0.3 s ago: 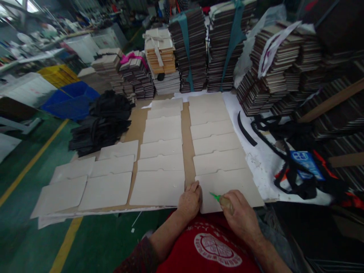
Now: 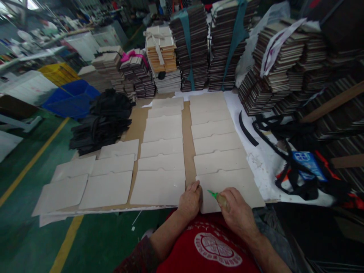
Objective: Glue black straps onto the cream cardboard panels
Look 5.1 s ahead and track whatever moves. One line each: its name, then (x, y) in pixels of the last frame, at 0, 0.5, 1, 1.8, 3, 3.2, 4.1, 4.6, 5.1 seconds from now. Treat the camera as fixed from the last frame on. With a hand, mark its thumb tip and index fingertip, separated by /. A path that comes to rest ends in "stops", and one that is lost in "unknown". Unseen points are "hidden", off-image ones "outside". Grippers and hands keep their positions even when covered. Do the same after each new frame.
glue bottle with green nozzle: (222, 200) (223, 203) (224, 199) (220, 176) (219, 170) (250, 166) (253, 165) (249, 165) (254, 152)
left hand: (198, 199)/(201, 187) (197, 200)/(201, 187) (198, 200)/(201, 188) (196, 187)/(201, 180) (196, 187)/(200, 178) (196, 188)/(200, 178) (196, 187)/(200, 178) (195, 186)/(199, 177) (194, 184)/(199, 174)
right hand: (222, 201)/(221, 199) (223, 203)/(222, 201) (223, 199)/(222, 197) (218, 177)/(219, 173) (219, 171)/(219, 167) (246, 166)/(252, 163) (252, 166)/(252, 163) (248, 165)/(248, 162) (249, 152)/(255, 150)

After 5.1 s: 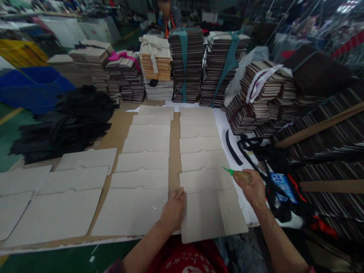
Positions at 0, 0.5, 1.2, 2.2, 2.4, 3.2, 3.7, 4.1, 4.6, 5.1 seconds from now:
glue bottle with green nozzle: (241, 175) (232, 165) (229, 162) (201, 167) (202, 165) (226, 146) (225, 144) (224, 143) (222, 143) (205, 145)
left hand: (178, 208)/(184, 195) (177, 191)/(184, 181) (176, 189)/(184, 181) (183, 186)/(186, 183) (182, 187)/(186, 183) (180, 173)/(186, 169) (183, 157)/(185, 158) stops
right hand: (236, 175)/(242, 172) (229, 165)/(230, 162) (227, 163)/(228, 161) (201, 168)/(199, 165) (202, 165)/(201, 163) (221, 147)/(227, 144) (222, 145)/(224, 142) (223, 144)/(223, 142) (220, 144)/(222, 141) (203, 146)/(204, 143)

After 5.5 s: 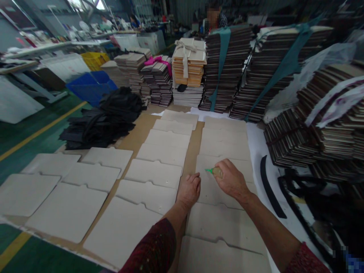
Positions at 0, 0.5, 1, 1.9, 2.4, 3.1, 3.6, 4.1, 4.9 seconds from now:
glue bottle with green nozzle: (218, 172) (219, 173) (255, 156) (254, 155) (255, 151) (218, 148) (220, 148) (225, 137) (220, 133)
left hand: (199, 183)/(202, 182) (198, 183)/(202, 181) (197, 182)/(201, 181) (197, 182)/(201, 181) (195, 176)/(198, 176) (200, 160)/(206, 156) stops
right hand: (217, 173)/(216, 170) (218, 174)/(218, 170) (249, 156)/(255, 153) (251, 157)/(253, 153) (250, 151)/(255, 148) (217, 150)/(217, 147) (218, 151)/(219, 148) (221, 139)/(224, 135) (219, 136)/(220, 132)

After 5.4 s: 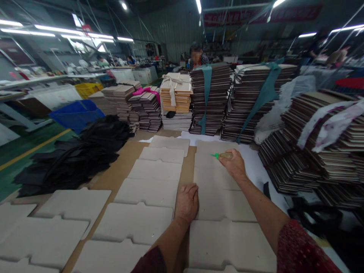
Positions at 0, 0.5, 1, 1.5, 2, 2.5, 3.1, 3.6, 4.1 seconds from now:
glue bottle with green nozzle: (225, 155) (253, 166) (245, 163) (242, 162) (240, 149) (239, 147) (236, 143) (211, 146) (211, 146)
left hand: (195, 192)/(198, 187) (194, 176)/(199, 167) stops
right hand: (221, 158)/(225, 154) (248, 167)/(251, 164) (244, 165)/(244, 162) (241, 164)/(242, 160) (237, 152)/(239, 148) (238, 149)/(238, 146) (232, 145)/(234, 142) (210, 149)/(210, 144) (211, 147)/(211, 144)

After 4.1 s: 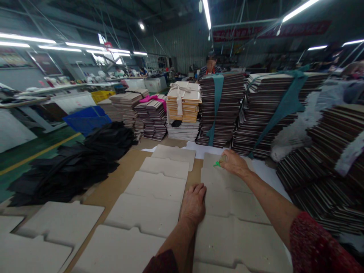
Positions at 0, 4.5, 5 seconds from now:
right hand: (221, 163)/(222, 158) outside (2, 207)/(7, 210)

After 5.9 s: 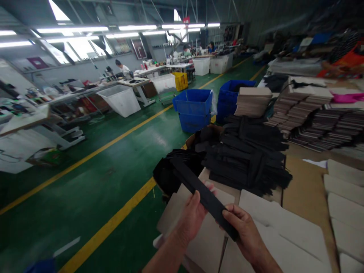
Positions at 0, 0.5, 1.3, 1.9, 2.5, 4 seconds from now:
black strap: (209, 201) (205, 208) (186, 231) (189, 224) (189, 223) (191, 228)
black strap: (202, 195) (187, 215) (158, 210) (162, 206) (164, 205) (163, 216)
left hand: (197, 190)/(205, 183) (197, 200)/(195, 202) (164, 222)/(165, 217) (169, 214)/(169, 212) (170, 213)/(171, 210) (166, 224)/(164, 223)
right hand: (223, 211)/(225, 216) (224, 217)/(226, 228) (214, 247)/(216, 255) (215, 239)/(218, 243) (215, 238)/(217, 242) (215, 241)/(215, 241)

